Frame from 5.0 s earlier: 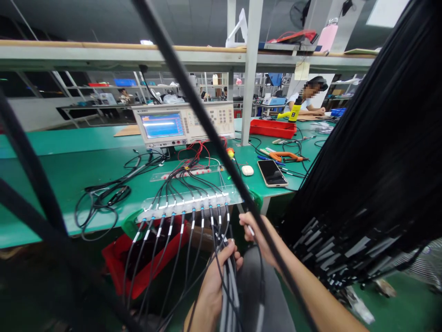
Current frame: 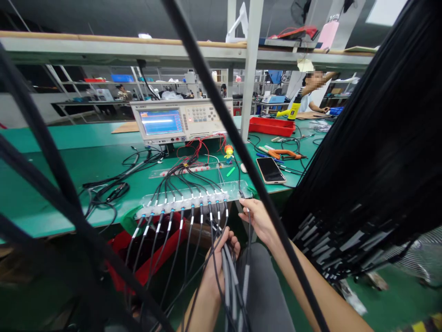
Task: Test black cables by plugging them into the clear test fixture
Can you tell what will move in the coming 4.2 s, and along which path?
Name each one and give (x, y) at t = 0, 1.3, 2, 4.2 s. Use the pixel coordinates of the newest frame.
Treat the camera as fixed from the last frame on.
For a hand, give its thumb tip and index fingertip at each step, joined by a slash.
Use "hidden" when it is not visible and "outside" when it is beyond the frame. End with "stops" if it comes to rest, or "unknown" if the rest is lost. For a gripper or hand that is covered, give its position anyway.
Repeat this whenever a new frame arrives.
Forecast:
black cable with white label: (249, 224) (246, 233) (252, 224) (252, 220)
right hand: (240, 199)/(245, 205) (242, 213)/(240, 223) (242, 206)/(242, 215) (240, 200)/(241, 212)

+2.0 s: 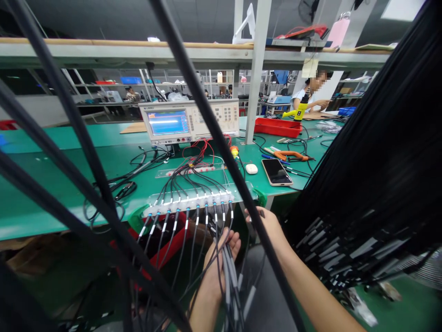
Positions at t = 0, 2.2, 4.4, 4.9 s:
right hand: (247, 207)/(247, 216) (245, 201)/(246, 213) (254, 198)/(247, 206) (252, 198)/(248, 209)

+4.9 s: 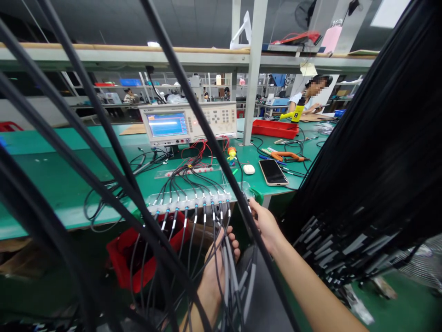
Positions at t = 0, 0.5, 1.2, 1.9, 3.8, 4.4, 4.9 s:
bundle of black cables with grey sleeves: hidden (230, 270) (229, 277) (225, 280) (224, 284) (226, 283) hidden
black cable with white label: (253, 218) (252, 220) (246, 254) (246, 222) (251, 218) stops
right hand: (249, 197)/(245, 208) (245, 195)/(241, 204) (245, 221)/(244, 227) (244, 206)/(240, 210) (252, 199)/(242, 203) (249, 197)/(241, 202) (241, 203)/(240, 215)

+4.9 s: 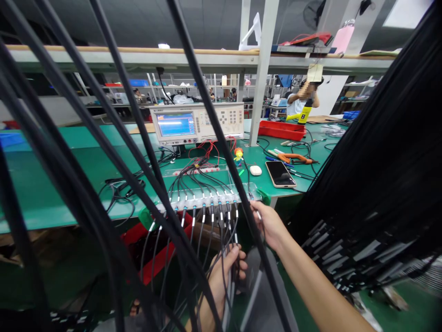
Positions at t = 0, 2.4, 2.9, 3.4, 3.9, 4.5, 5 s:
black cable with white label: (260, 220) (259, 221) (258, 238) (265, 230) (262, 225) (262, 223) (259, 225)
right hand: (250, 203)/(249, 215) (253, 197)/(250, 205) (248, 213)/(249, 225) (254, 206)/(250, 212) (253, 200)/(253, 207) (260, 202)/(255, 211) (258, 204)/(254, 208)

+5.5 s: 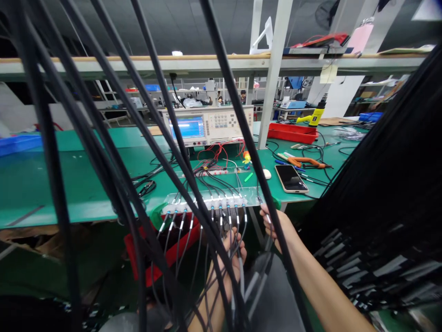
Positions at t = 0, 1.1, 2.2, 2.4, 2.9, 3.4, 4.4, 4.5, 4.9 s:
bundle of black cables with grey sleeves: (236, 269) (234, 277) (240, 278) (240, 279) (243, 279) (244, 281) (234, 283) stops
black cable with white label: (270, 225) (267, 227) (268, 222) (268, 222) (266, 226) (262, 236) (267, 230) stops
left hand: (232, 233)/(235, 231) (239, 247)/(246, 252) (236, 239)/(251, 247) (242, 242)/(246, 235) (246, 244)/(251, 244) (247, 245)/(250, 241) (242, 245)/(245, 243) stops

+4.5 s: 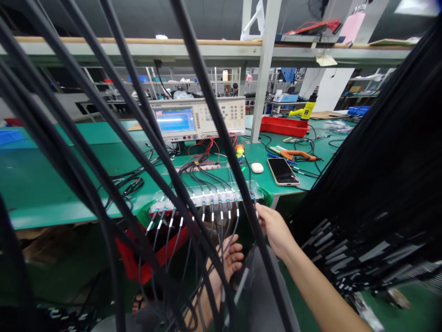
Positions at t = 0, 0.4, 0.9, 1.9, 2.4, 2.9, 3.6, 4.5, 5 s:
bundle of black cables with grey sleeves: (226, 277) (227, 278) (229, 278) (232, 272) (235, 270) (238, 268) (244, 280) hidden hidden
black cable with white label: (258, 221) (260, 221) (259, 226) (259, 213) (259, 232) (258, 251) (249, 231) (260, 220) (260, 219)
right hand: (255, 204)/(250, 210) (257, 202)/(254, 210) (256, 199)/(253, 202) (255, 195)/(249, 199) unknown

